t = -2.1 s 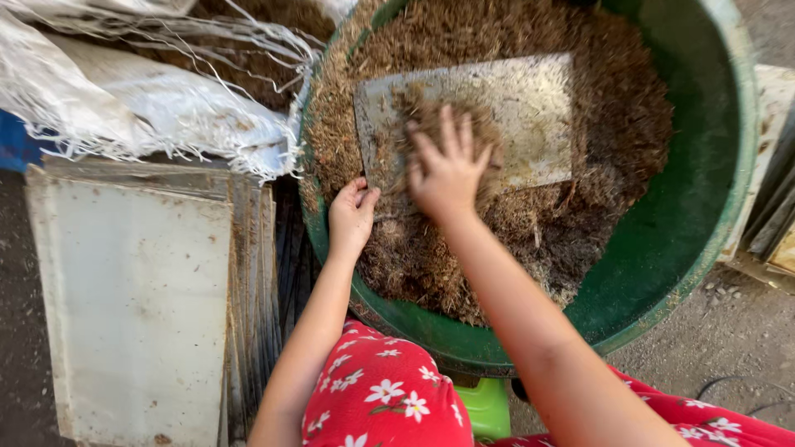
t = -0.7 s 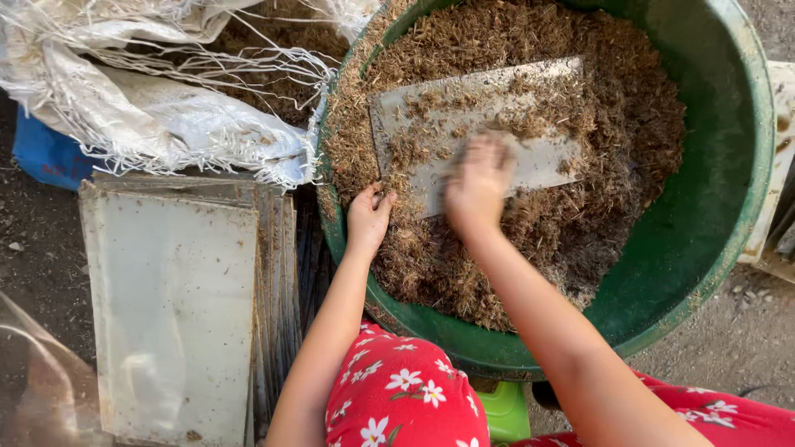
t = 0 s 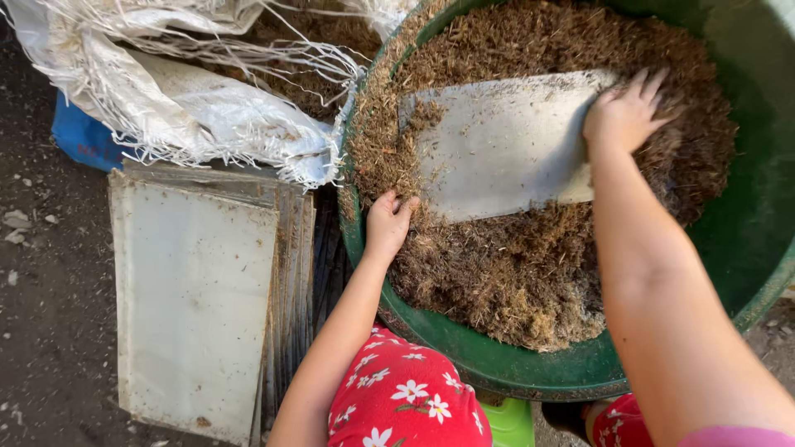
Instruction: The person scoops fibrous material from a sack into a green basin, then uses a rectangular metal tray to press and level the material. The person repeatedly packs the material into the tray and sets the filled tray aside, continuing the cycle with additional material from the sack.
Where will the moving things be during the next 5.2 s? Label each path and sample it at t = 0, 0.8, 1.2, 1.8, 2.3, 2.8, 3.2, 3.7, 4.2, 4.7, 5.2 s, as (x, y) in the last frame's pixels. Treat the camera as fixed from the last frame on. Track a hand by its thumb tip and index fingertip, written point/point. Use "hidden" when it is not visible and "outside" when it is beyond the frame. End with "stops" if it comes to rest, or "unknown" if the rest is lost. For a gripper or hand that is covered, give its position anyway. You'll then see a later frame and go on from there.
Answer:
plain rectangular metal tray: (507, 147) (509, 148) (521, 138) (523, 129) (520, 133) (523, 138) (520, 143) (515, 146) (506, 147) (494, 149) (596, 78)
brown fibrous material: (540, 211) (545, 213) (547, 210) (562, 204) (545, 168) (546, 200) (553, 204) (544, 213) (535, 208) (527, 207) (499, 191)
left hand: (418, 195)/(394, 184) (419, 199)/(395, 189) (429, 186)/(405, 175) (442, 172)/(417, 159) (441, 181)/(418, 168) (430, 202)/(428, 192) (424, 230)/(419, 205) (413, 239)/(401, 213) (409, 226)/(401, 216) (408, 222)/(403, 212) (497, 93)/(488, 55)
right hand: (613, 86)/(647, 68) (628, 92)/(655, 53) (619, 200)/(646, 167) (577, 237)/(594, 211) (498, 125)/(521, 88) (446, 201)/(439, 184) (500, 87)/(513, 59) (476, 189)/(471, 176) (415, 177)/(416, 142) (609, 134)/(627, 114) (524, 232)/(573, 209)

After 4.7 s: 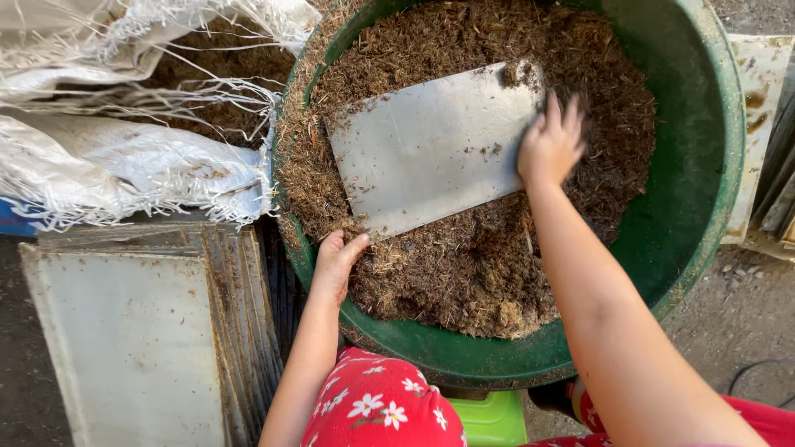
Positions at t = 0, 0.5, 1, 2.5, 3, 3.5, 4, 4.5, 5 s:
plain rectangular metal tray: (436, 148) (506, 69) (484, 142) (435, 164) (446, 166) (456, 167) (434, 172) (438, 162) (448, 158)
brown fibrous material: (478, 199) (451, 186) (451, 186) (476, 188) (480, 186) (479, 172) (476, 174) stops
left hand: (365, 233)/(360, 224) (415, 97)/(399, 62) (380, 65)/(413, 61) (354, 234)/(339, 218) (357, 232)/(343, 216) (358, 229)/(347, 215) (359, 232)/(347, 220) (357, 225)/(332, 210) (365, 212)/(345, 196)
right hand: (541, 116)/(555, 94) (483, 223)/(525, 192) (467, 252)/(496, 213) (517, 150)/(544, 135) (416, 132)/(411, 92) (350, 156)/(361, 115) (526, 135)/(559, 114) (455, 208)/(465, 184) (537, 217)/(572, 198)

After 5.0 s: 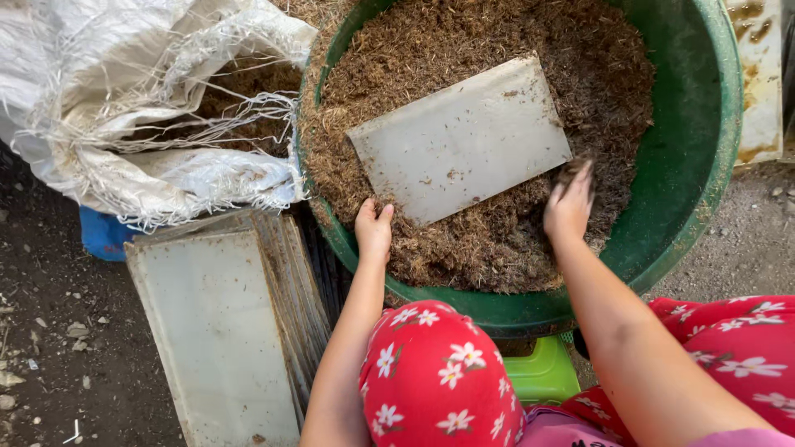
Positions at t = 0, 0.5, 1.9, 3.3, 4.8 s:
plain rectangular metal tray: (460, 139) (472, 118) (493, 92) (445, 146) (441, 122)
brown fibrous material: (484, 149) (495, 163) (487, 139) (484, 129) (492, 151)
left hand: (391, 202)/(372, 193) (396, 185)/(395, 176) (408, 185)/(407, 179) (381, 214)/(359, 208) (369, 154)/(368, 153)
right hand: (557, 177)/(589, 152) (482, 262)/(477, 222) (430, 77)/(414, 34) (399, 135)/(388, 112) (547, 181)/(544, 130)

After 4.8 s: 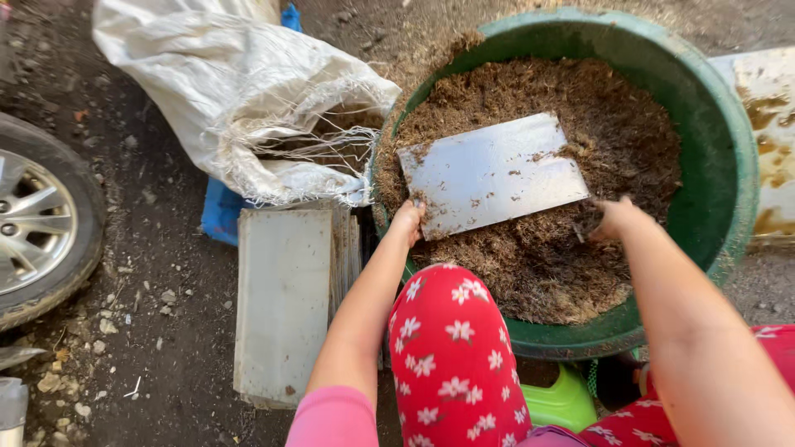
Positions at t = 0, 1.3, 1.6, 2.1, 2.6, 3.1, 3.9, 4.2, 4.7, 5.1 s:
plain rectangular metal tray: (493, 175) (401, 37) (197, 158) (292, 260) (287, 285) (296, 295) stops
brown fibrous material: (540, 199) (540, 199) (540, 199) (540, 199) (540, 199) (540, 199) (510, 160) (514, 164) (515, 172) (520, 173)
left hand: (428, 192)/(428, 192) (320, 42)/(319, 43) (153, 252)/(161, 250) (291, 349)/(290, 343) (276, 342)/(253, 331) (403, 221)/(401, 207) (431, 242)/(400, 221) (421, 235)/(396, 221) (465, 217)/(430, 205) (542, 184)/(515, 156)
right hand: (588, 238)/(589, 194) (602, 144)/(602, 97) (595, 129)/(603, 83) (597, 120)/(605, 82) (603, 136)/(604, 96) (560, 222)/(558, 195) (428, 241)/(406, 182) (439, 244)/(427, 205) (498, 221)/(487, 194) (555, 163)/(546, 146)

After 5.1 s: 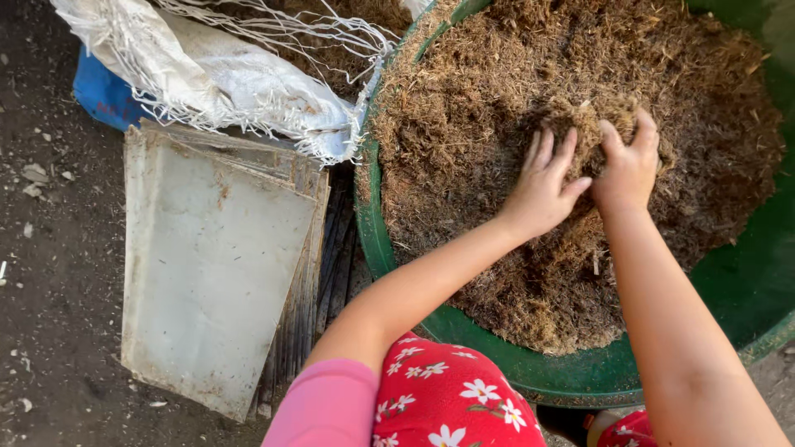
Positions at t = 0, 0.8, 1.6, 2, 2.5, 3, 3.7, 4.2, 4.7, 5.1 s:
brown fibrous material: (571, 168) (556, 159) (543, 162) (546, 167) (550, 171) (531, 171) (542, 197) (566, 187) (571, 176) (552, 171)
left hand: (581, 177)/(564, 127) (428, 225)/(388, 205) (420, 199)/(399, 201) (423, 187)/(400, 193) (397, 177)/(402, 180) (407, 163)/(426, 172) (498, 202)/(489, 181) (531, 266)/(530, 226) (469, 267)/(456, 189) (465, 186)/(435, 124)
right hand: (601, 146)/(601, 120) (420, 115)/(446, 63) (431, 131)/(458, 78) (425, 134)/(453, 76) (427, 142)/(453, 89) (429, 149)/(458, 110) (524, 175)/(531, 148) (601, 278)/(621, 242) (568, 147)/(636, 111) (486, 184)/(533, 132)

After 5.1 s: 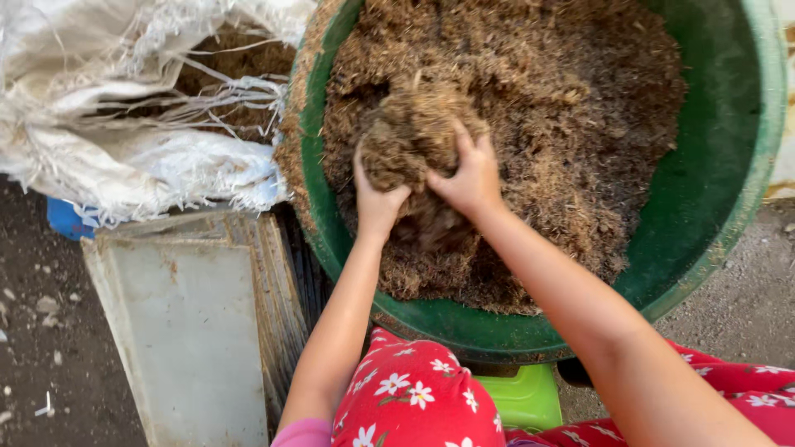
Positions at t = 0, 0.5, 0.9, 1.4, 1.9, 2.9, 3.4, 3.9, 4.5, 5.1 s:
brown-stained metal tray: (786, 106) (786, 106) (786, 106) (786, 106) (786, 106) (786, 106) (786, 106) (786, 106) (778, 88) outside
brown fibrous material: (478, 143) (503, 145) (495, 148) (493, 154) (491, 140) (491, 153) stops
left hand: (410, 184)/(364, 139) (406, 83)/(372, 41) (428, 28)/(396, 4) (452, 42)/(416, 29) (452, 161)/(402, 125) (457, 176)/(469, 102) (431, 209)/(446, 144) (431, 209)/(443, 149) (437, 209)/(448, 148) (436, 207)/(449, 148)
right hand: (427, 175)/(452, 114) (549, 43)/(552, 16) unknown

